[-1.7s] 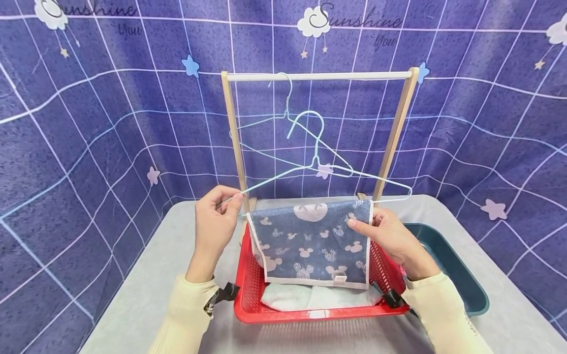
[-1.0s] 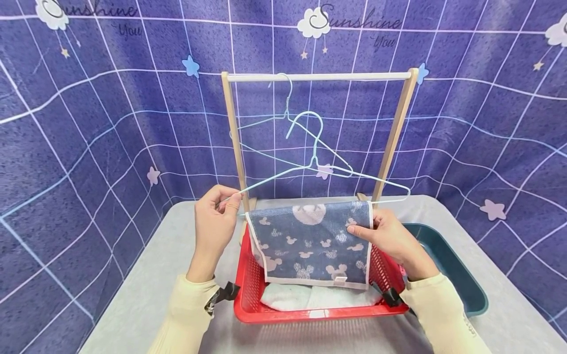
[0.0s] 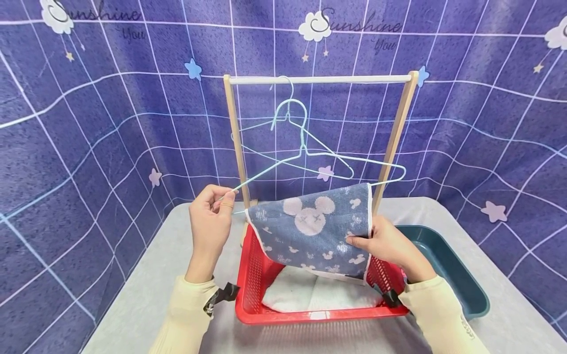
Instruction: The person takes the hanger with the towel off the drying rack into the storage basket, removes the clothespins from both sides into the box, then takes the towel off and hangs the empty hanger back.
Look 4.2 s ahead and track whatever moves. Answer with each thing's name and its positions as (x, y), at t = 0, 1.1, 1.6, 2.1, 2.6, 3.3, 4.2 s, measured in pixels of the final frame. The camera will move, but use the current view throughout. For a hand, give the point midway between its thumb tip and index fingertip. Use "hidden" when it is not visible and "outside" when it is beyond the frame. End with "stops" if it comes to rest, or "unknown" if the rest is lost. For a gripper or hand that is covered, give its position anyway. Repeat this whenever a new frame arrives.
light blue wire hanger: (304, 155) (307, 159) (310, 163) (313, 165) (319, 168) (321, 170) (314, 167)
blue Mickey-patterned towel: (312, 230) (313, 231) (314, 234) (316, 236) (318, 238) (318, 241) (314, 245)
left hand: (228, 193) (229, 194) (232, 195) (235, 196) (239, 197) (239, 198) (234, 196)
right hand: (340, 238) (342, 237) (343, 229) (342, 224) (342, 216) (339, 223) (335, 228)

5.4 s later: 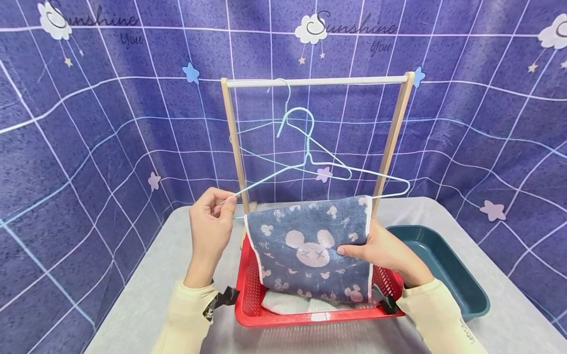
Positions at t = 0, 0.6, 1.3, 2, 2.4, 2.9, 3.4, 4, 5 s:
light blue wire hanger: (307, 165) (309, 167) (317, 172) (321, 174) (321, 174) (316, 171) stops
left hand: (228, 198) (231, 199) (237, 199) stops
right hand: (332, 238) (332, 234) (340, 213) (337, 224) (337, 230) (336, 227) (337, 226) (337, 227) (340, 220)

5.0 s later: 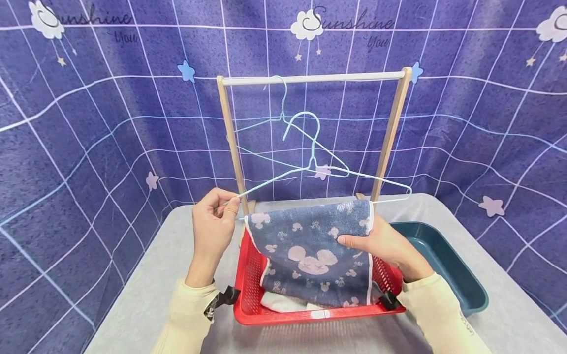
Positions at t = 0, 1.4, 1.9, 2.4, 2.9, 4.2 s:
right hand: (338, 218) (335, 225) (334, 226) (334, 226) (334, 224) (332, 229)

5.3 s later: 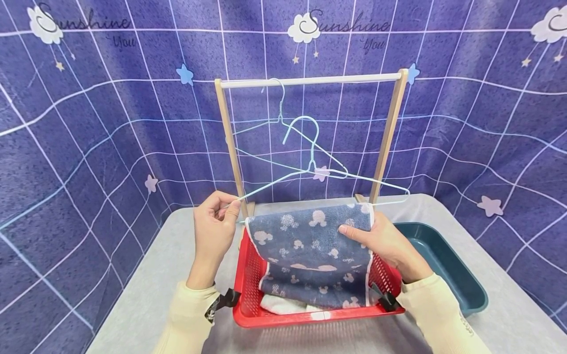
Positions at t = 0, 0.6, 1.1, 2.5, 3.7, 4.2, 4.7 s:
blue Mickey-patterned towel: (313, 257) (313, 256) (313, 257) (310, 251) (322, 277) (324, 278) (323, 284)
right hand: (335, 220) (336, 222) (336, 221) (332, 229) (341, 251) (347, 240) (358, 229)

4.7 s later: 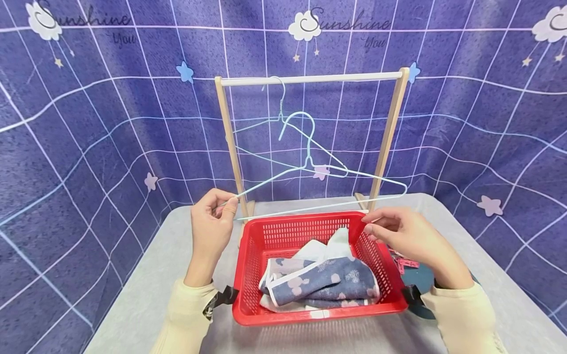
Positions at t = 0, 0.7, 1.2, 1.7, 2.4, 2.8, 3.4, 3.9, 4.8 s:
light blue wire hanger: (308, 168) (313, 173) (317, 175) (321, 178) (322, 179) (322, 179) (324, 178) (330, 178) (347, 173)
left hand: (231, 199) (235, 202) (238, 203) (242, 204) (243, 206) (244, 206) (247, 206) (249, 203) (226, 183)
right hand: (358, 228) (394, 192) (384, 188) (377, 193) (382, 195) (384, 195) (390, 194) (397, 193) (417, 187)

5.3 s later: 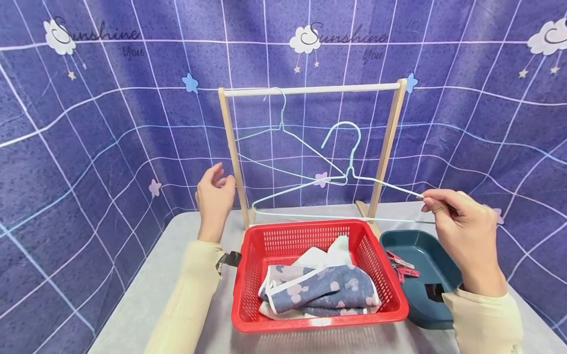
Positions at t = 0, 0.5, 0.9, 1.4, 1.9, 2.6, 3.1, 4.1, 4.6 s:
light blue wire hanger: (350, 179) (349, 180) (349, 180) (350, 179) (351, 176) (371, 142) (393, 111) (373, 116) (368, 128)
left hand: (220, 170) (226, 171) (231, 174) (235, 176) (237, 182) stops
right hand: (420, 197) (419, 197) (419, 198) (420, 197) (420, 196) (439, 175) (458, 145) (421, 137) (415, 148)

